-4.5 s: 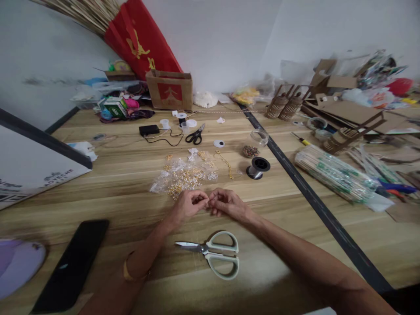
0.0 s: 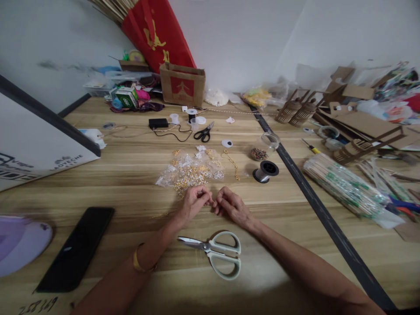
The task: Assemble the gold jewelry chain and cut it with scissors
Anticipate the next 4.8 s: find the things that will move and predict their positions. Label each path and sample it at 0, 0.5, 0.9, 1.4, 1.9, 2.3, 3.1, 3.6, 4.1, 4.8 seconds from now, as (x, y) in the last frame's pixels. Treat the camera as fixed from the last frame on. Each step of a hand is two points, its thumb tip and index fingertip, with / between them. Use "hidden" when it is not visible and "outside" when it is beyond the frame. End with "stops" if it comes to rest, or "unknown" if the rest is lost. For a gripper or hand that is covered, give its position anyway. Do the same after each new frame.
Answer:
left hand: (213, 194)/(211, 200) (217, 204)/(214, 202) (216, 202)/(214, 203) (212, 194)/(208, 195) (214, 200)/(213, 201) stops
right hand: (218, 197)/(219, 202) (219, 203)/(218, 208) (218, 205)/(215, 205) (218, 200)/(219, 191) (229, 211)/(232, 207) (217, 207)/(212, 195) (217, 203)/(216, 202) (216, 202)/(217, 201) (216, 201)/(218, 203) (217, 199)/(219, 203)

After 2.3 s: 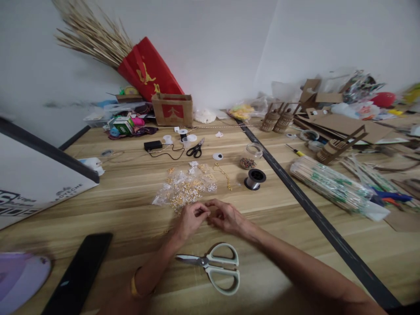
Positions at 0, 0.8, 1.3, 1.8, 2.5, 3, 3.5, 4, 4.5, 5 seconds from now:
right hand: (211, 220)/(205, 208) (211, 216)/(210, 215) (209, 215)/(211, 214) (209, 214)/(212, 216) (210, 211)/(213, 215) (214, 215)/(208, 212) (208, 216)/(210, 212) (210, 214)/(212, 213) (208, 212)/(213, 213) (211, 214)/(211, 217)

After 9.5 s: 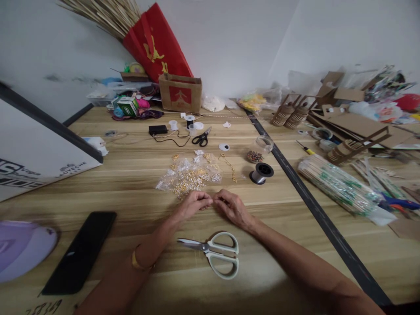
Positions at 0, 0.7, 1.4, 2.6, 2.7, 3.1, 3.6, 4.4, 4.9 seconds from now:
right hand: (217, 201)/(214, 204) (215, 200)/(216, 204) (215, 200)/(216, 203) (217, 200)/(216, 203) (217, 201)/(215, 202) (217, 199)/(217, 203) (220, 193)/(220, 196) (221, 192)/(221, 195) (217, 195)/(218, 198)

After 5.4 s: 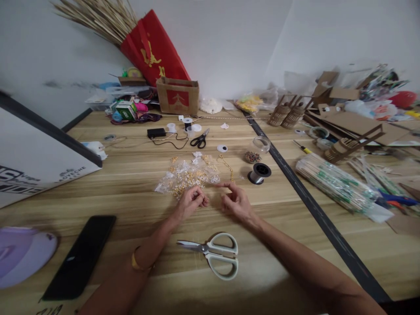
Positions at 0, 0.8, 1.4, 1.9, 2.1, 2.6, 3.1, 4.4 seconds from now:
left hand: (209, 195)/(204, 200) (210, 195)/(206, 200) (212, 204)/(210, 200) (211, 204)/(211, 200) (211, 203)/(211, 200) (212, 203)/(212, 202) (212, 200)/(210, 203) (217, 206)/(213, 202)
right hand: (219, 195)/(216, 187) (212, 200)/(213, 205) stops

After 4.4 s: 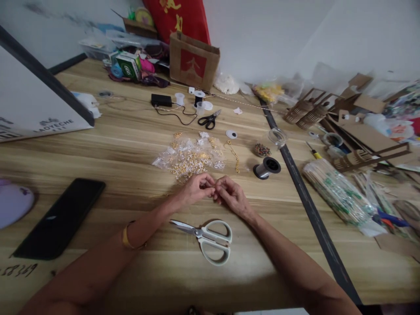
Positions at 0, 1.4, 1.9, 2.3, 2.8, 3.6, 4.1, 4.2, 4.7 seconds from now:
left hand: (219, 192)/(215, 188) (215, 183)/(210, 185) (216, 182)/(210, 185) (217, 185)/(211, 188) (216, 184)/(210, 189) (218, 185)/(211, 188) (217, 190)/(209, 191) (216, 190)/(209, 191) (212, 193)/(209, 200)

